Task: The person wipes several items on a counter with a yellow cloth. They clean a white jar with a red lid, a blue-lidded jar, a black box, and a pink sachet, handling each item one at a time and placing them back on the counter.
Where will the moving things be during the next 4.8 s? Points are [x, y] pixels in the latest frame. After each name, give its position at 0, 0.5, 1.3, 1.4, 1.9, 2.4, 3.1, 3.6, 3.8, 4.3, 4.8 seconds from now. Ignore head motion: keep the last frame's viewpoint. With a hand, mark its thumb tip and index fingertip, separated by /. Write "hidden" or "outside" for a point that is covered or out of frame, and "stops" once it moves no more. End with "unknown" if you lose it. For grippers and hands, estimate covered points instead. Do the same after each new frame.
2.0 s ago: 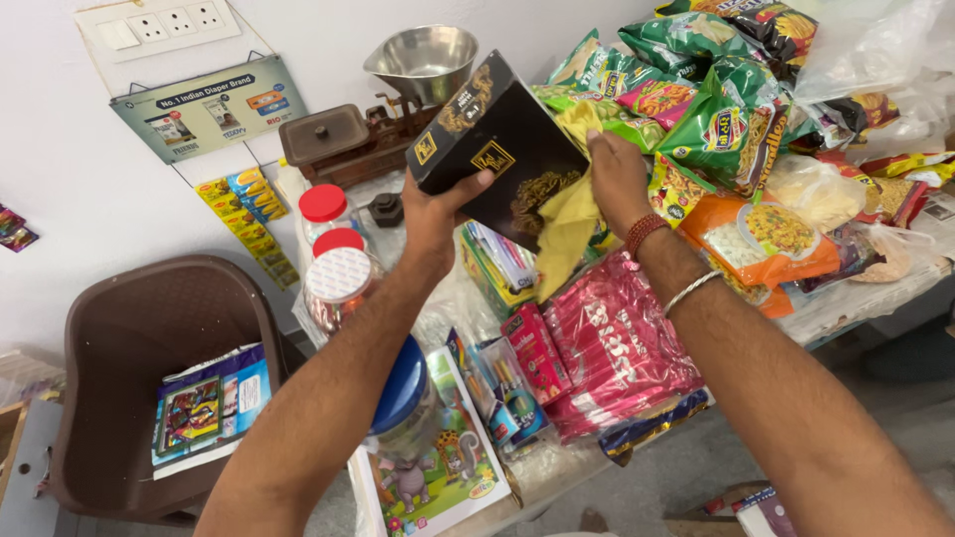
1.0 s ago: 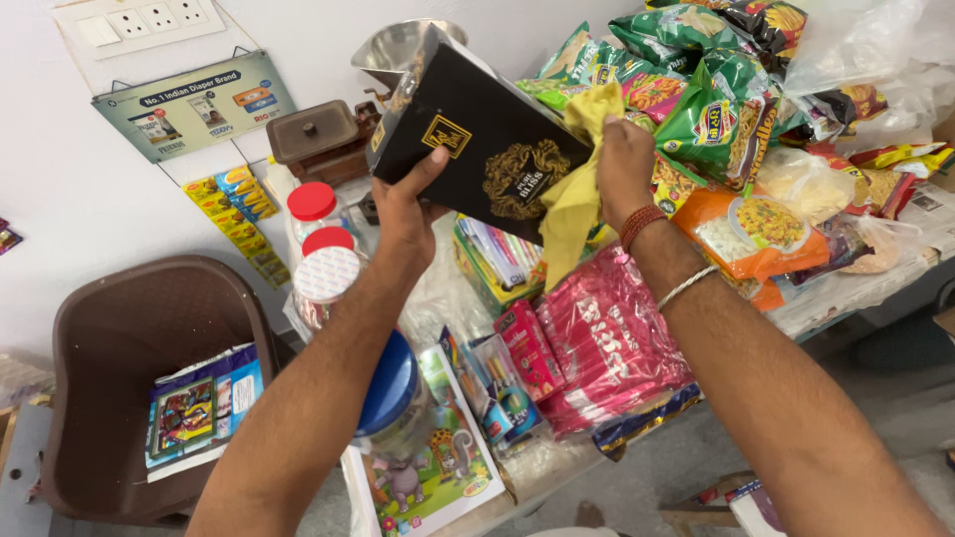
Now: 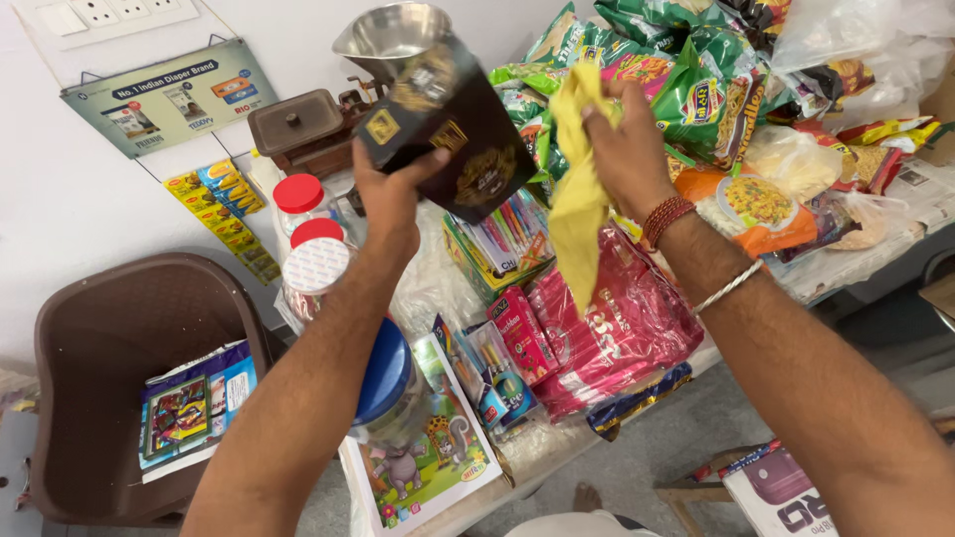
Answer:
black box with gold print: [452, 134] [482, 176] [490, 173] [487, 166] [435, 159] [439, 160] [473, 137] [475, 135] [468, 133] [502, 139] [446, 170]
yellow cloth: [576, 179] [514, 154] [555, 181] [553, 186] [470, 207] [484, 236] [536, 166] [465, 183] [541, 207] [596, 156] [470, 170]
left hand: [442, 156]/[395, 119] [486, 198]/[451, 145] [474, 189]/[423, 137] [465, 176]/[419, 148] [440, 136]/[413, 143] [418, 144]/[406, 128] [422, 157]/[408, 110] [414, 150]/[408, 124] [402, 146]/[400, 129] [452, 178]/[445, 121] [450, 196]/[446, 147]
right hand: [590, 110]/[602, 93] [522, 147]/[493, 89] [561, 129]/[541, 102] [562, 131]/[544, 107] [496, 178]/[475, 155] [494, 204]/[491, 166] [557, 137]/[546, 95] [494, 201]/[475, 138] [561, 180]/[560, 133] [602, 120]/[602, 81] [474, 150]/[466, 84]

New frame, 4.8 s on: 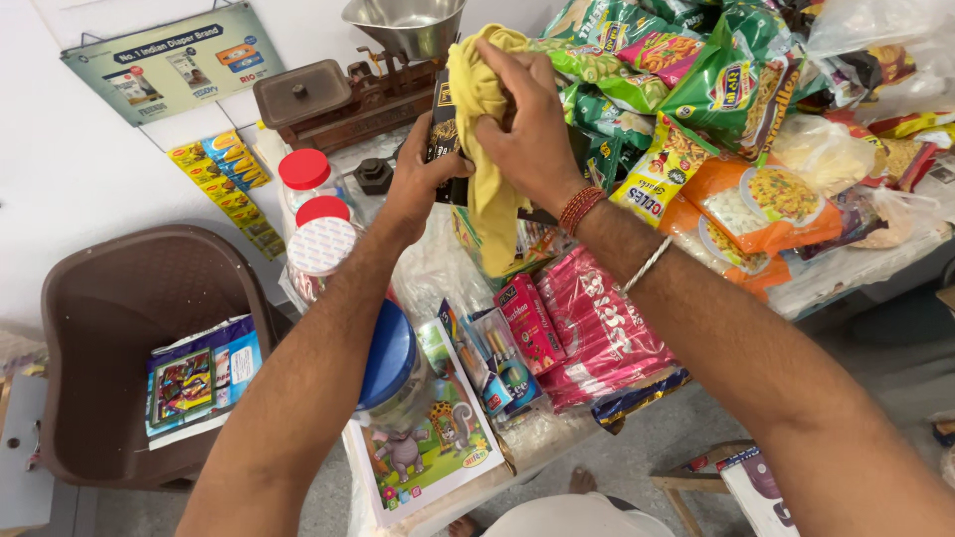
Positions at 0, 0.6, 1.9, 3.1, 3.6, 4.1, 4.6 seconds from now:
black box with gold print: [460, 142] [471, 171] [481, 153] [499, 113] [494, 168] [504, 159] [502, 146]
yellow cloth: [485, 142] [513, 175] [473, 183] [612, 105] [527, 158] [502, 159] [550, 149]
left hand: [464, 169]/[460, 117] [462, 159]/[433, 114] [441, 164]/[415, 98] [447, 197]/[427, 139] [494, 195]/[463, 134] [483, 181]/[459, 129] [497, 181]/[456, 120]
right hand: [491, 121]/[485, 47] [514, 143]/[505, 110] [471, 127]/[470, 90] [565, 90]/[575, 2] [491, 182]/[484, 90] [500, 94]/[504, 67] [592, 83]/[588, 77]

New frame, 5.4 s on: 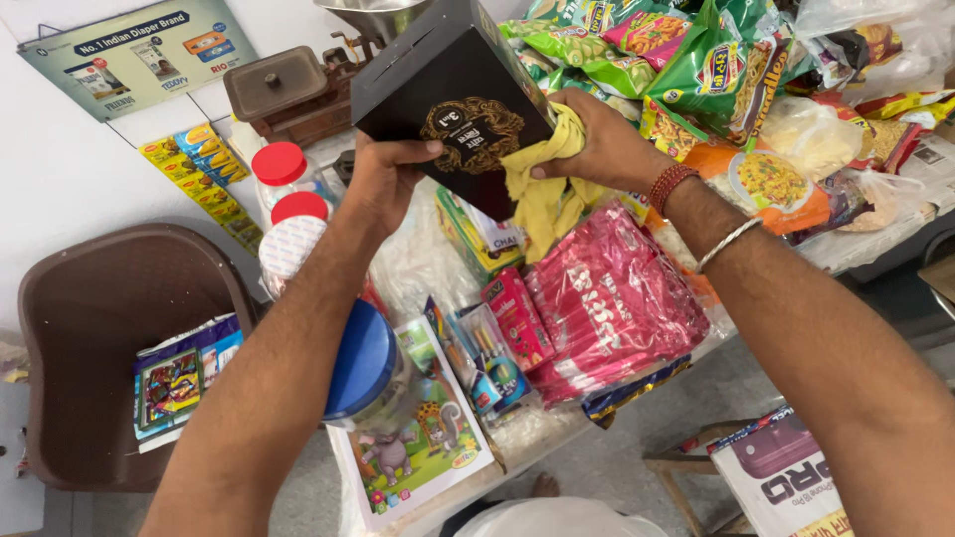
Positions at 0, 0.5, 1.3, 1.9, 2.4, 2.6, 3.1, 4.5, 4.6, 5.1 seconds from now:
black box with gold print: [455, 112] [476, 159] [473, 166] [486, 169] [446, 116] [450, 119] [498, 100] [461, 164] stops
yellow cloth: [549, 182] [551, 173] [512, 197] [560, 189] [542, 156] [546, 107] [444, 183] [479, 222] [489, 221] [491, 223]
left hand: [431, 149]/[413, 95] [443, 189]/[415, 106] [447, 197]/[407, 138] [453, 202]/[424, 136] [383, 147]/[368, 94] [352, 107]/[385, 106] [408, 112]/[379, 78] [416, 142]/[393, 112] [416, 143]/[394, 114] [415, 146]/[394, 120]
right hand: [536, 177]/[543, 109] [546, 180]/[530, 112] [509, 181]/[493, 107] [566, 186]/[554, 121] [531, 141]/[538, 84] [555, 123]/[532, 75] [433, 218]/[435, 106] [483, 170]/[494, 134] [493, 175]/[504, 139] [494, 178]/[506, 143]

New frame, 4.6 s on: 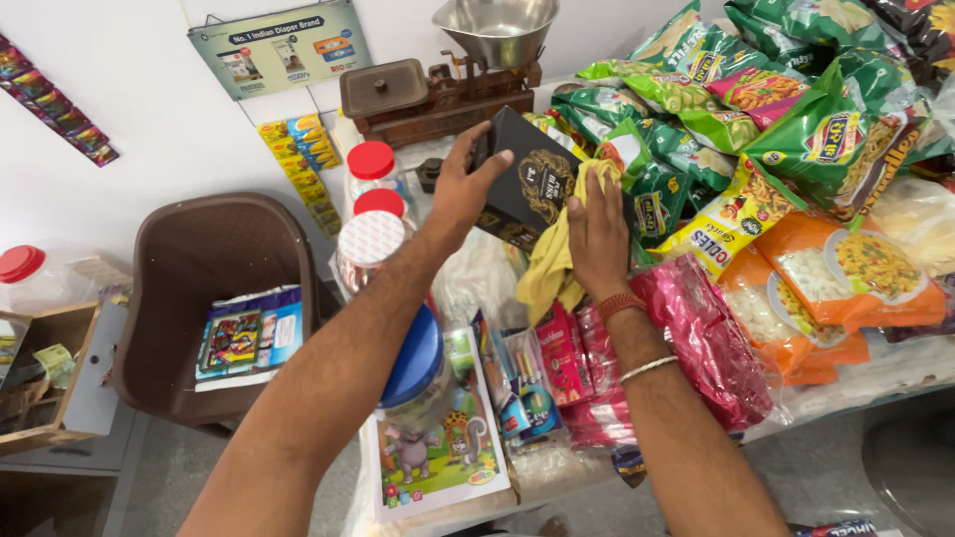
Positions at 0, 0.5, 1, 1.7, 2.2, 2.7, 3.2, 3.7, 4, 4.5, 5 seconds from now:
yellow cloth: [558, 246] [560, 248] [564, 251] [563, 250] [561, 251] [560, 252] [560, 251] [561, 252] [560, 253] [530, 248] [518, 244]
left hand: [505, 158]/[490, 127] [504, 160]/[488, 133] [506, 162]/[489, 135] [507, 162]/[490, 136] [506, 162]/[490, 135] [505, 161]/[490, 135] [504, 161]/[488, 134] [506, 163]/[488, 137] [503, 157]/[487, 137] [496, 147]/[483, 143] [496, 157]/[475, 149]
right hand: [572, 202]/[592, 169] [573, 205]/[592, 173] [574, 207]/[594, 175] [575, 207]/[595, 175] [575, 208]/[596, 176] [574, 209]/[594, 176] [573, 208]/[594, 175] [573, 210]/[594, 177] [572, 211]/[594, 179] [535, 206]/[560, 171] [526, 213]/[546, 172]

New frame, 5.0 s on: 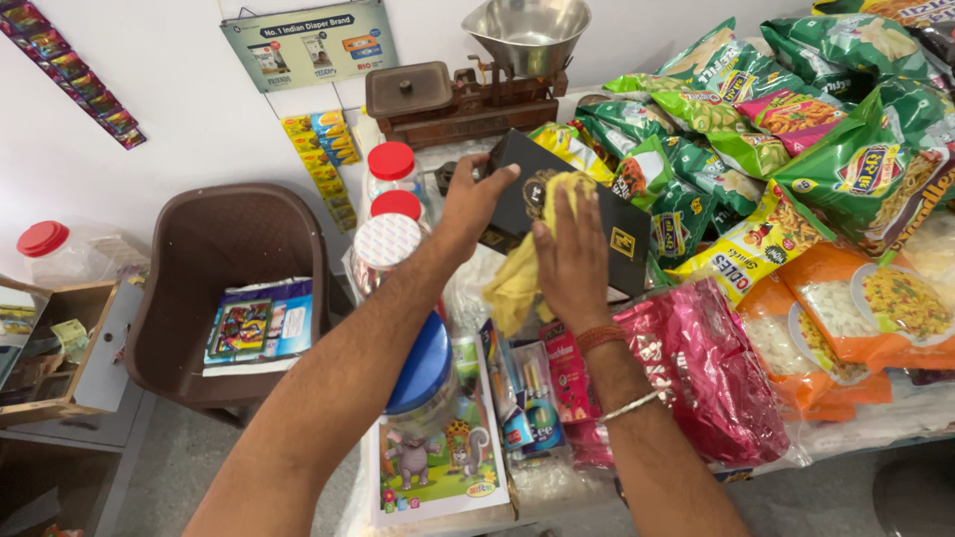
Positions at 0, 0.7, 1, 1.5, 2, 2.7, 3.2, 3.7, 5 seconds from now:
black box with gold print: [561, 209] [551, 202] [567, 211] [544, 213] [557, 197] [552, 201] [565, 202] [582, 213] [528, 150]
yellow cloth: [530, 257] [570, 268] [494, 237] [579, 273] [501, 247] [567, 264] [533, 214] [531, 240] [571, 254]
left hand: [513, 168]/[492, 158] [509, 162]/[490, 166] [499, 154]/[498, 166] [511, 175]/[503, 186] [504, 163]/[500, 154] [502, 168]/[496, 153] [526, 156]/[513, 140] [517, 190]/[518, 135] [500, 158]/[472, 91]
right hand: [539, 226]/[562, 186] [592, 215]/[626, 201] [508, 194]/[530, 152] [602, 222]/[632, 204] [514, 217]/[541, 172] [600, 228]/[646, 216] [551, 178]/[575, 135] [520, 139]/[524, 119] [648, 168]/[634, 175]

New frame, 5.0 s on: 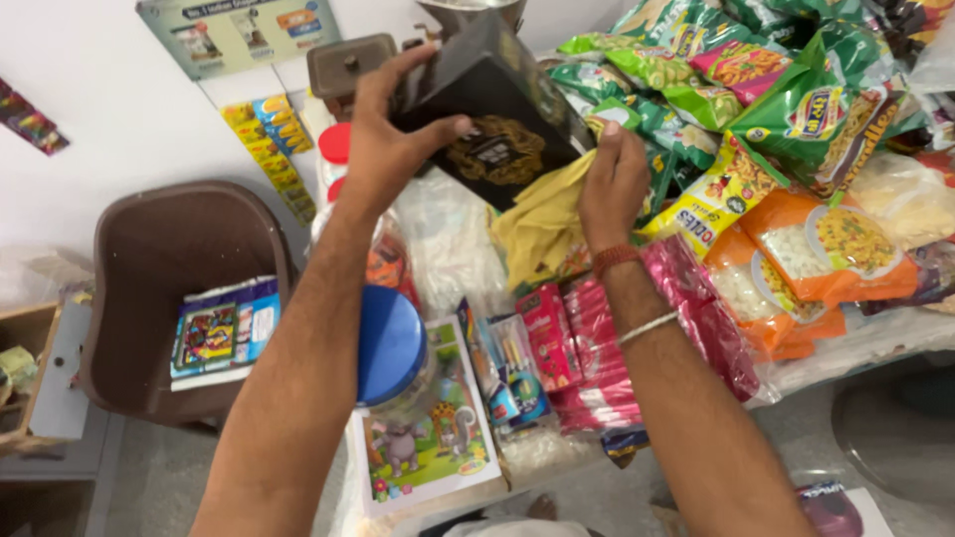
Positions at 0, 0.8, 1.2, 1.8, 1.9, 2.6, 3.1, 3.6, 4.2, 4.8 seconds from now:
black box with gold print: [492, 119] [584, 125] [522, 138] [504, 110] [503, 109] [570, 176] [510, 179] [539, 154] [527, 127] [520, 108]
yellow cloth: [543, 224] [600, 148] [540, 200] [554, 194] [561, 192] [515, 214] [593, 220] [616, 178] [615, 102] [591, 87]
left hand: [464, 128]/[428, 58] [507, 151]/[449, 62] [520, 162]/[461, 62] [464, 123]/[444, 73] [457, 123]/[441, 77] [480, 193]/[462, 124] [466, 196]/[444, 134] [510, 203]/[494, 130] [505, 175]/[482, 120] [502, 167]/[483, 110]
right hand: [613, 131]/[600, 139] [473, 131]/[483, 82] [578, 83]/[582, 68] [544, 155]/[583, 91] [546, 169]/[581, 95] [479, 203]/[479, 111] [583, 215]/[588, 138] [590, 172]/[575, 97] [661, 36]/[642, 19] outside

